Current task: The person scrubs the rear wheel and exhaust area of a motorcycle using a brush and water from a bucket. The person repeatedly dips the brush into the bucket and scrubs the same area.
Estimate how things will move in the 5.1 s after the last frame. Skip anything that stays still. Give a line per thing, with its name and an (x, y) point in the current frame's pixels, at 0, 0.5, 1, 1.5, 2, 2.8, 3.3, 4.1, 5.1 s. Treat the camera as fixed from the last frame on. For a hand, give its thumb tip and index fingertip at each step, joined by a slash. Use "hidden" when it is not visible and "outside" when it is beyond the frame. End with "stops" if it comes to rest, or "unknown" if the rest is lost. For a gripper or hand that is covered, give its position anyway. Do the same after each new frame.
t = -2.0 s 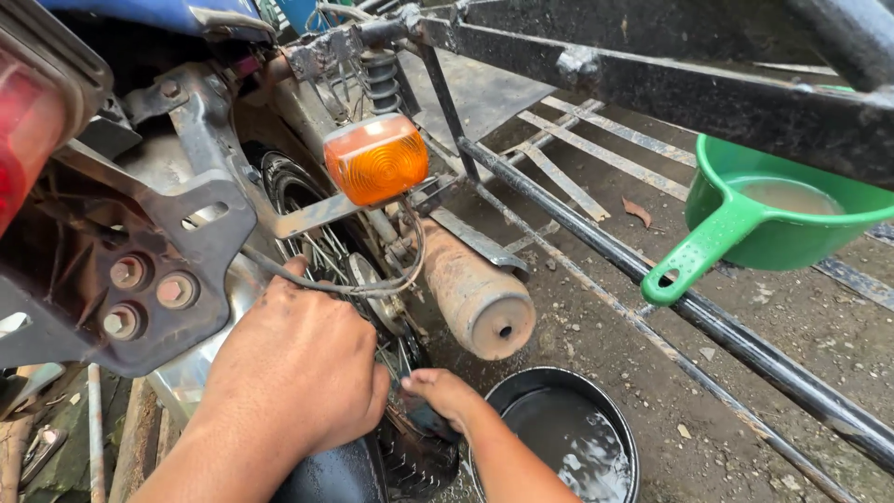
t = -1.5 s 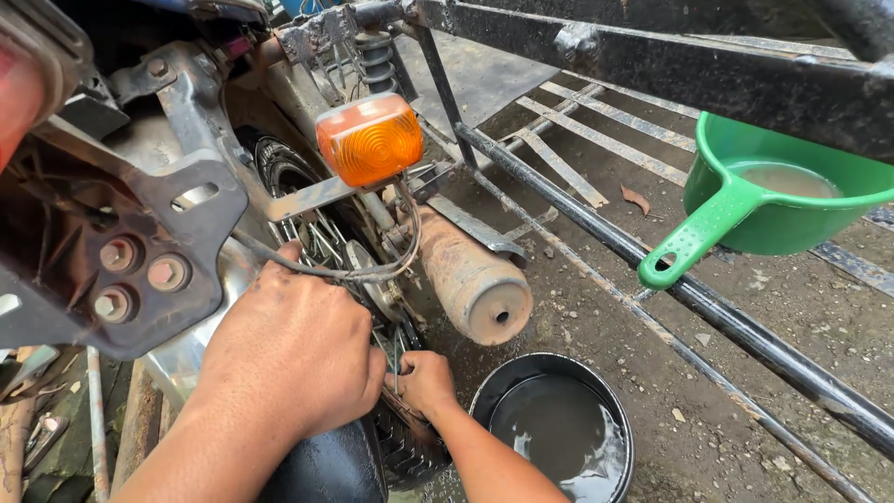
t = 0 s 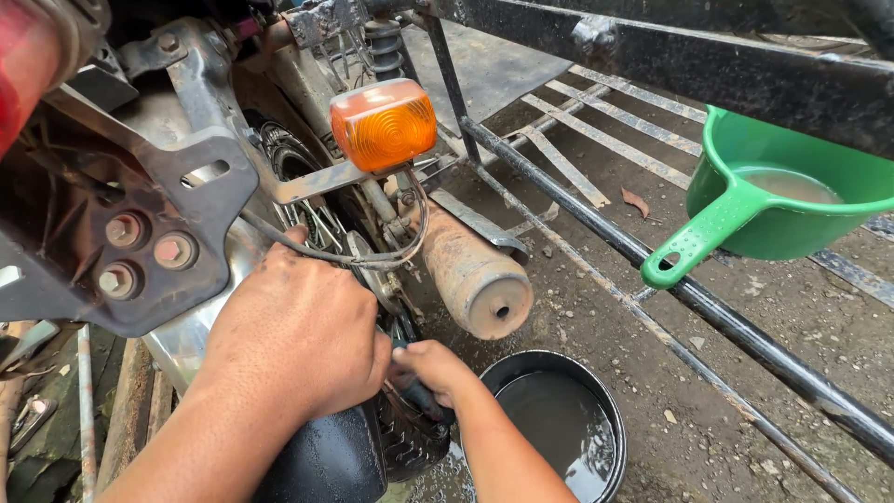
dark wet cleaning rag: (419, 395) (420, 385) (414, 361) (413, 385) (413, 394) (427, 399) (443, 422) (437, 412) (457, 432)
left hand: (369, 344)/(319, 340) (374, 343)/(321, 339) (376, 342)/(329, 343) (365, 342)/(318, 352) (374, 345)/(318, 349) (367, 343)/(317, 342) (367, 345)/(321, 337) (367, 350)/(317, 350) (370, 366)/(311, 343)
right hand: (396, 353)/(393, 365) (408, 343)/(404, 352) (406, 323)/(403, 336) (398, 353)/(391, 358) (378, 381)/(380, 381) (395, 366)/(396, 385) (394, 376)/(398, 391) (409, 369)/(407, 390) (407, 374)/(412, 399)

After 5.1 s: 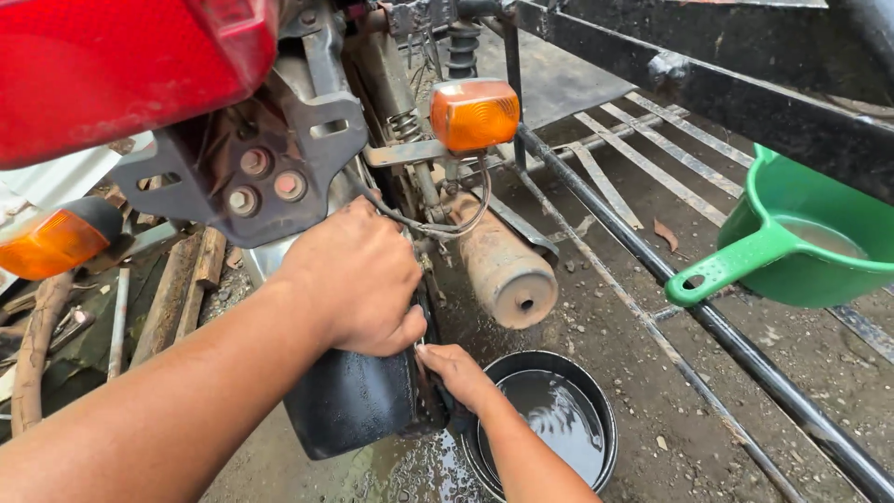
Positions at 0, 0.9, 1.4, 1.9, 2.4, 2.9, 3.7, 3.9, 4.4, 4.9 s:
dark wet cleaning rag: (455, 412) (453, 408) (452, 406) (451, 407) (429, 383) (450, 412) (461, 388) (448, 399) stops
right hand: (420, 350)/(420, 374) (416, 345)/(419, 371) (410, 348)/(420, 377) (406, 348)/(413, 376) (421, 343)/(411, 350) (415, 369)/(415, 373) (456, 340)/(444, 349) (419, 355)/(421, 360) (416, 363)/(414, 373) (429, 356)/(419, 367)

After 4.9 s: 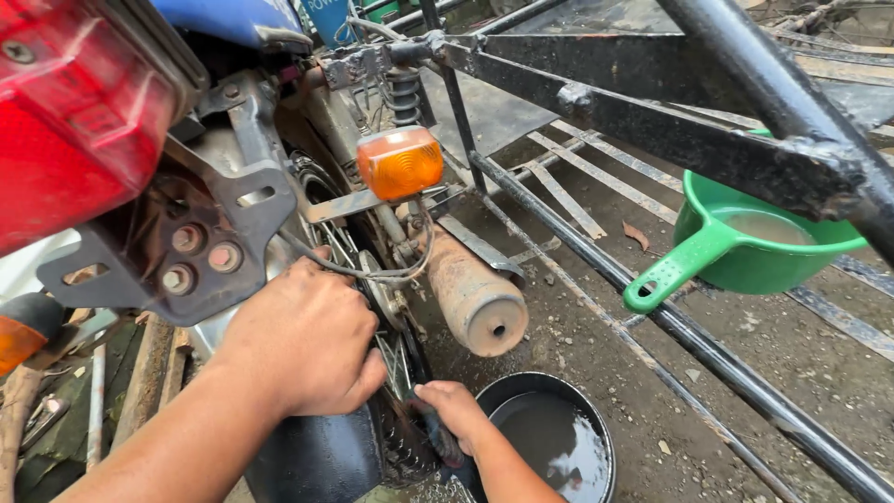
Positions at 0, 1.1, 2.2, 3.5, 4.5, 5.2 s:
dark wet cleaning rag: (441, 436) (444, 445) (436, 446) (412, 372) (438, 404) (400, 342)
right hand: (418, 387)/(410, 400) (402, 408)/(397, 416) (397, 396)/(394, 410) (413, 363)/(412, 354) (433, 373)/(437, 365) (395, 334)/(395, 336)

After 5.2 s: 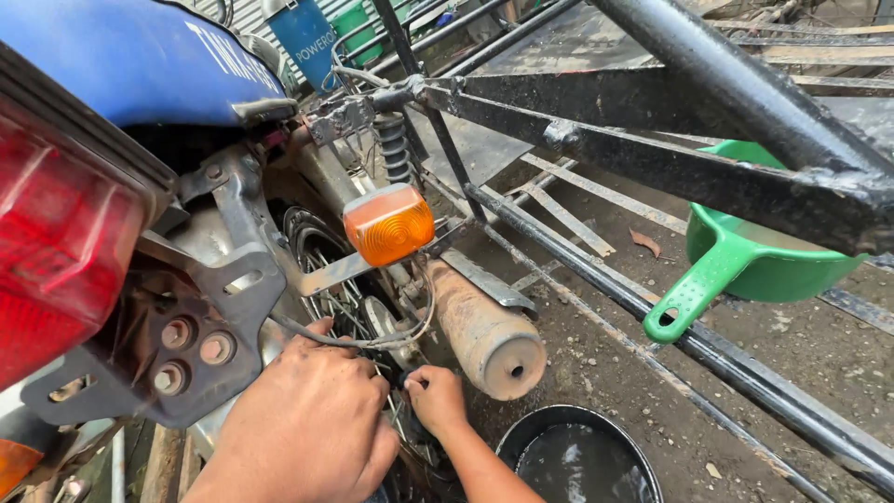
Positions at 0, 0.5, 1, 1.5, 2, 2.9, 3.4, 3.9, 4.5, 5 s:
dark wet cleaning rag: (413, 384) (411, 430) (396, 337) (375, 326) (372, 321) (396, 364) (416, 377) (423, 431) (387, 368) (423, 431)
left hand: (374, 432)/(341, 423) (381, 425)/(348, 416) (376, 425)/(350, 414) (380, 433)/(355, 411) (373, 428)/(350, 414) (380, 415)/(343, 393) (374, 421)/(334, 416) (380, 412)/(345, 411) (375, 414)/(344, 414) (381, 404)/(345, 408)
right hand: (408, 377)/(409, 378) (401, 389)/(408, 394) (386, 348)/(390, 330) (376, 331)/(377, 328) (373, 326)/(373, 324) (390, 360)/(393, 355) (403, 369)/(408, 364) (410, 389)/(413, 393) (397, 374)/(397, 373) (411, 389)/(413, 391)

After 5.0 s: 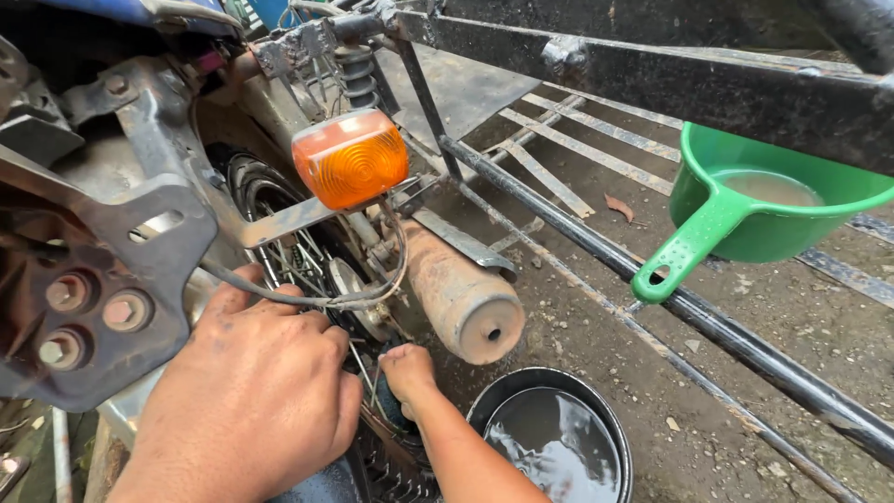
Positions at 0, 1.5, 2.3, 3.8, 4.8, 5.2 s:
dark wet cleaning rag: (390, 401) (379, 399) (395, 393) (489, 433) (385, 353) (380, 360)
right hand: (378, 358)/(380, 360) (377, 354)/(384, 358) (384, 351)/(388, 354) (507, 427)/(511, 422) (380, 351)/(380, 343) (368, 364)/(369, 356)

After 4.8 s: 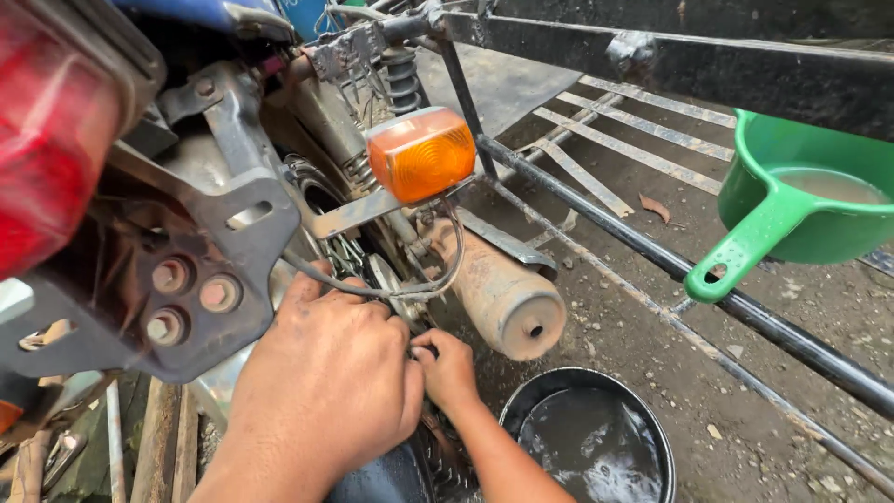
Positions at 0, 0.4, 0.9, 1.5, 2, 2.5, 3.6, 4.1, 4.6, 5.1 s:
dark wet cleaning rag: (423, 352) (418, 359) (430, 400) (406, 349) (390, 357) (419, 402) (399, 374) (386, 362) (410, 361) (423, 380)
right hand: (418, 350)/(418, 342) (407, 363)/(407, 355) (406, 371)/(417, 372) (396, 355)/(398, 342) (385, 349)/(407, 344) (408, 367)/(422, 376) (392, 377)/(395, 375) (375, 375)/(395, 367) (406, 354)/(411, 342) (416, 391)/(422, 371)

